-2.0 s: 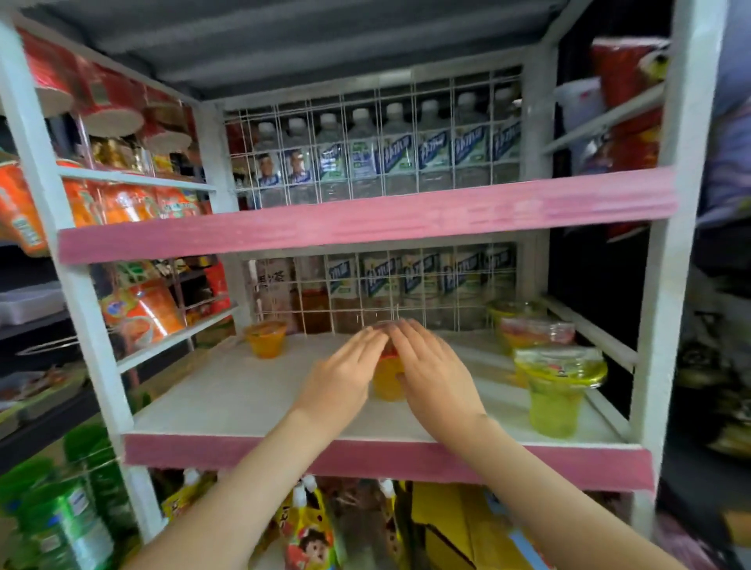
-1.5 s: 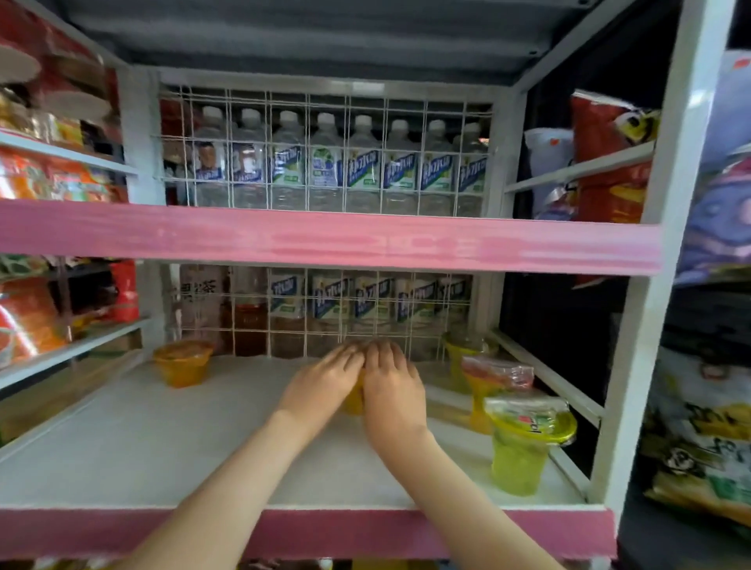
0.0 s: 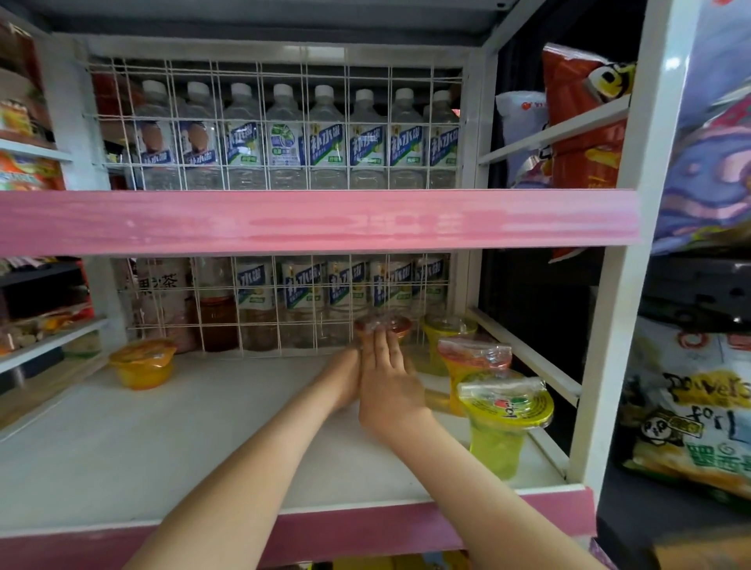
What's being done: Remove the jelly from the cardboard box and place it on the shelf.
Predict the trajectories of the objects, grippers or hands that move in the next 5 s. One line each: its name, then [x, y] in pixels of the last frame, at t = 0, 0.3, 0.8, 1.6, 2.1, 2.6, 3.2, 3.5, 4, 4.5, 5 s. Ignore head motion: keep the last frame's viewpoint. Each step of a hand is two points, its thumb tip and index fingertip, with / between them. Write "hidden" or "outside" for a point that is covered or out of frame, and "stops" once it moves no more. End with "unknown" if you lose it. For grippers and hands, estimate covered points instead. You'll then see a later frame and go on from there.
orange jelly cup with red lid: [385, 340] [388, 338] [394, 341] [394, 340] [402, 335] [402, 334] [403, 334] [398, 333] [392, 335] stops
left hand: [374, 348]/[369, 336] [397, 356]/[402, 354] [370, 355]/[362, 316] [352, 383]/[355, 332] [376, 329]/[380, 302] [392, 327]/[390, 310] [393, 328]/[387, 314] [384, 331]/[381, 317] [321, 372]/[329, 325] unknown
right hand: [373, 377]/[372, 321] [381, 379]/[379, 323] [393, 377]/[390, 324] [365, 387]/[383, 323] [367, 373]/[386, 310] [378, 370]/[394, 314] [378, 372]/[395, 311] [371, 377]/[389, 311] [348, 380]/[353, 316] outside unknown

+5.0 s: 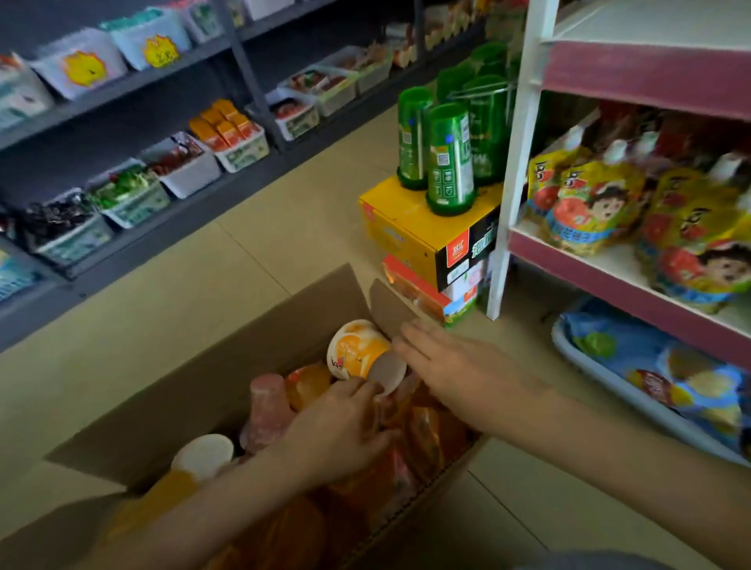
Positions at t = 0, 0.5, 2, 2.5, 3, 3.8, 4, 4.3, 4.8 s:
pink jelly cup: [268, 413] [268, 413] [273, 410] [376, 212] outside hidden hidden hidden hidden
left hand: [403, 422]/[389, 378] [410, 444]/[408, 381] [247, 390]/[269, 363] [383, 238]/[350, 219] outside unknown
right hand: [437, 389]/[400, 337] [438, 384]/[412, 339] [292, 425]/[269, 362] [373, 246]/[375, 166] outside outside outside unknown

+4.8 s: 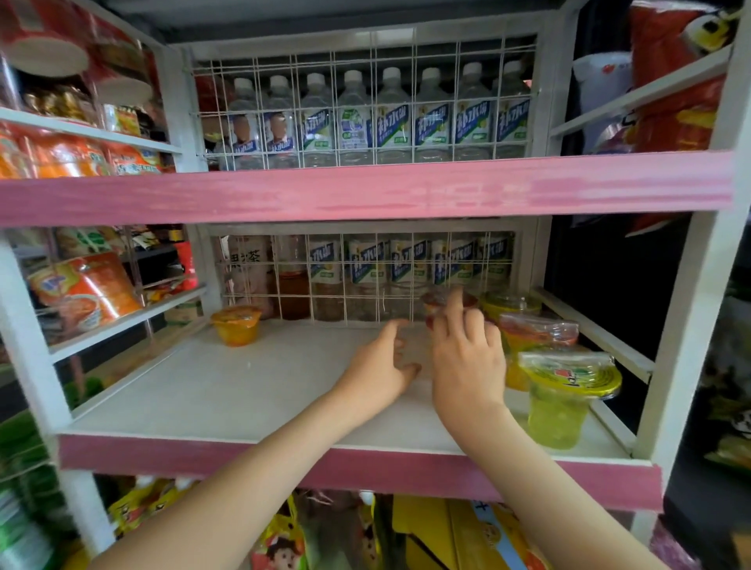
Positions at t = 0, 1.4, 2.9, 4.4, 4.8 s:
orange jelly cup with red lid: hidden hidden outside [462, 401] [468, 406]
left hand: [423, 364]/[410, 318] outside outside/[118, 451] [446, 393]/[451, 353] [460, 394]/[456, 356]

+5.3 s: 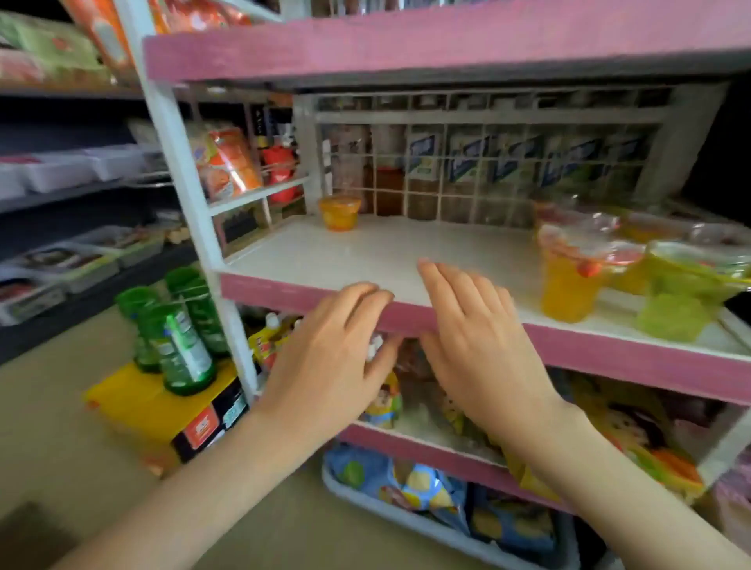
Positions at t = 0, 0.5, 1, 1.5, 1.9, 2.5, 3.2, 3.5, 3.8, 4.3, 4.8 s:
amber jelly cup with red lid: hidden outside outside outside outside outside [177, 366] [321, 278] [411, 232] hidden hidden
left hand: [394, 330]/[386, 293] outside outside outside outside outside [211, 418]/[175, 289] [324, 340]/[306, 221] [393, 299]/[394, 188] [450, 214]/[458, 164] [426, 216]/[433, 215]
right hand: [433, 328]/[430, 268] outside outside outside outside outside [212, 418]/[201, 284] [327, 339]/[333, 209] [401, 289]/[419, 178] [453, 213]/[464, 183] [460, 216]/[462, 218]

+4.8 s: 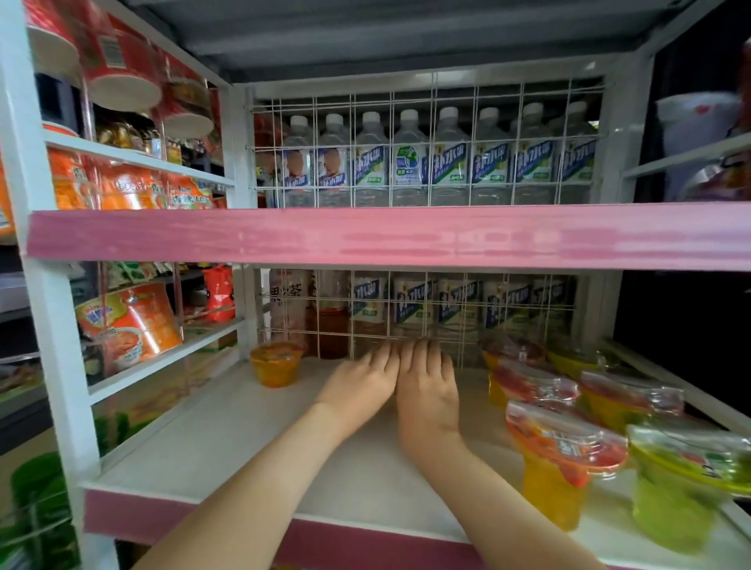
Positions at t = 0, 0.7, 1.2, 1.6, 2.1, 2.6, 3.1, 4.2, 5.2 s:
green jelly cup with yellow lid: hidden hidden hidden hidden hidden hidden hidden outside [432, 426]
left hand: [375, 378]/[383, 371] [404, 383]/[414, 363] [259, 460]/[269, 400] unknown
right hand: [412, 375]/[414, 371] [433, 398]/[438, 371] [291, 456]/[300, 380] unknown

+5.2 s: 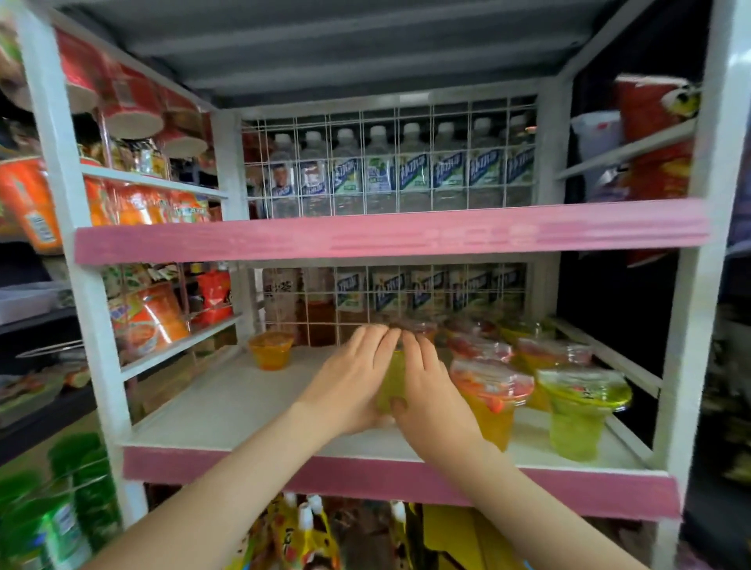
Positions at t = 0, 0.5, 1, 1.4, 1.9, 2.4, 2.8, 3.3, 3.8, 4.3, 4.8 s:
green jelly cup with yellow lid: [392, 378] [398, 382] [407, 376] [415, 372] [425, 373] [425, 413] hidden hidden hidden hidden hidden
left hand: [395, 422]/[388, 338] [404, 373]/[419, 345] [411, 351]/[406, 320] [405, 365]/[406, 330] [425, 369]/[408, 327] outside unknown
right hand: [396, 392]/[398, 321] [408, 374]/[415, 327] [415, 384]/[404, 328] [462, 386]/[456, 334] [466, 424]/[461, 356] outside/[247, 508] unknown

